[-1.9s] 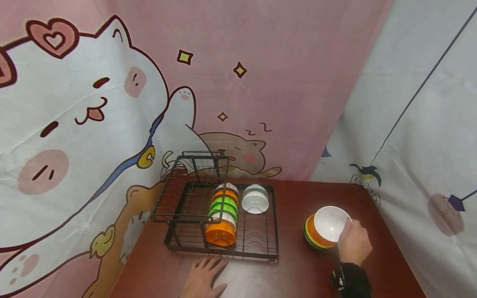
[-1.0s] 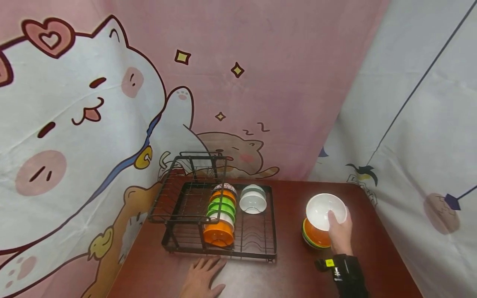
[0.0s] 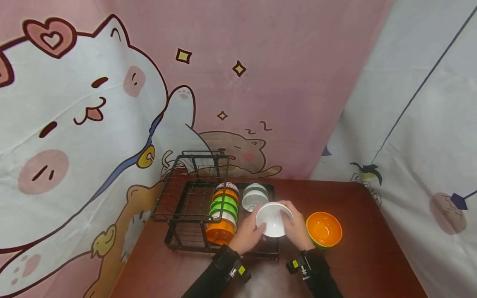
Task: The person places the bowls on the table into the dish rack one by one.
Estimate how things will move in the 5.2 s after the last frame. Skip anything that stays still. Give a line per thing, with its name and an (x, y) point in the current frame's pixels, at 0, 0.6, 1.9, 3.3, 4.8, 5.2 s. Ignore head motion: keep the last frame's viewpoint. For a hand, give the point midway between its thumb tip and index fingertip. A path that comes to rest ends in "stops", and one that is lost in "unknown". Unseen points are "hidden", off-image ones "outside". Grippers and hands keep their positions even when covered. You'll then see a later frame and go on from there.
white bowl: (274, 219) (263, 205) (259, 208) stops
orange bowl: (324, 228) (324, 228) (324, 228) (324, 228) (347, 221) (288, 219)
left hand: (264, 217) (255, 205) (252, 205) (226, 276) stops
right hand: (281, 210) (311, 211) (342, 251) (351, 240) (356, 220) (299, 210)

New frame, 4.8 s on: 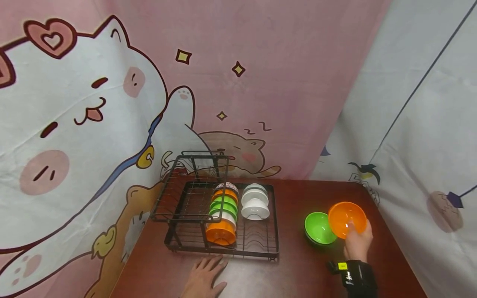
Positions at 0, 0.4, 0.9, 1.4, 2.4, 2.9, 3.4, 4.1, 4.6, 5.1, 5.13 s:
orange bowl: (347, 219) (287, 218) (280, 219) (271, 214) (262, 215) (260, 216) (255, 213) stops
green bowl: (320, 228) (320, 228) (320, 228) (320, 228) (320, 228) (320, 228) (320, 228) (320, 228) (325, 226) (355, 224) (355, 225)
left hand: (225, 277) (226, 277) (260, 227) (260, 211) (255, 213) (255, 213) (246, 254) (229, 275) unknown
right hand: (355, 219) (299, 210) (287, 209) (291, 207) unknown

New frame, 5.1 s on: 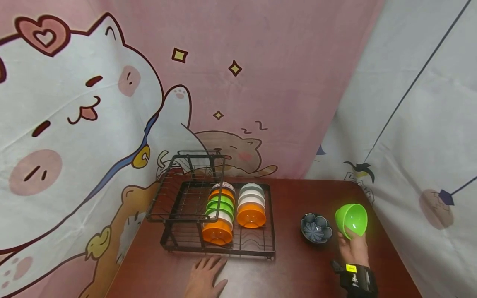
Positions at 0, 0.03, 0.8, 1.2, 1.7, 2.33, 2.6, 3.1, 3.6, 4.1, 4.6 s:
green bowl: (351, 221) (350, 222) (282, 217) (271, 220) (268, 224) (256, 220) (256, 222) (256, 224) (252, 223) stops
left hand: (225, 274) (225, 274) (226, 275) (240, 260) (257, 220) (249, 222) (249, 223) (248, 222) (225, 260) (217, 274) (217, 274)
right hand: (351, 225) (351, 225) (292, 211) (279, 213) (273, 216) (331, 210) (342, 214) (346, 219) (344, 236) (338, 255) (337, 232)

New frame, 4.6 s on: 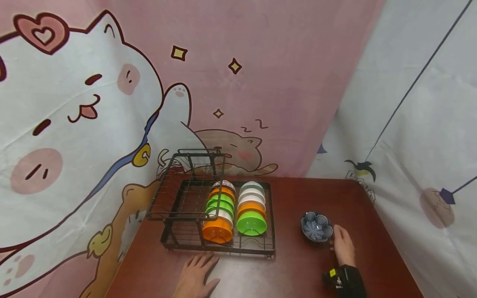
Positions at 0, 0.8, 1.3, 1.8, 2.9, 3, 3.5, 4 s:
blue flower-patterned bowl: (317, 227) (331, 225) (319, 220) (266, 217) (259, 224) (260, 225) (257, 234) (255, 233)
left hand: (217, 272) (217, 272) (221, 273) (259, 211) (251, 220) (253, 223) (252, 231) (248, 227)
right hand: (338, 231) (338, 227) (328, 219) (273, 209) (325, 233) (326, 234) unknown

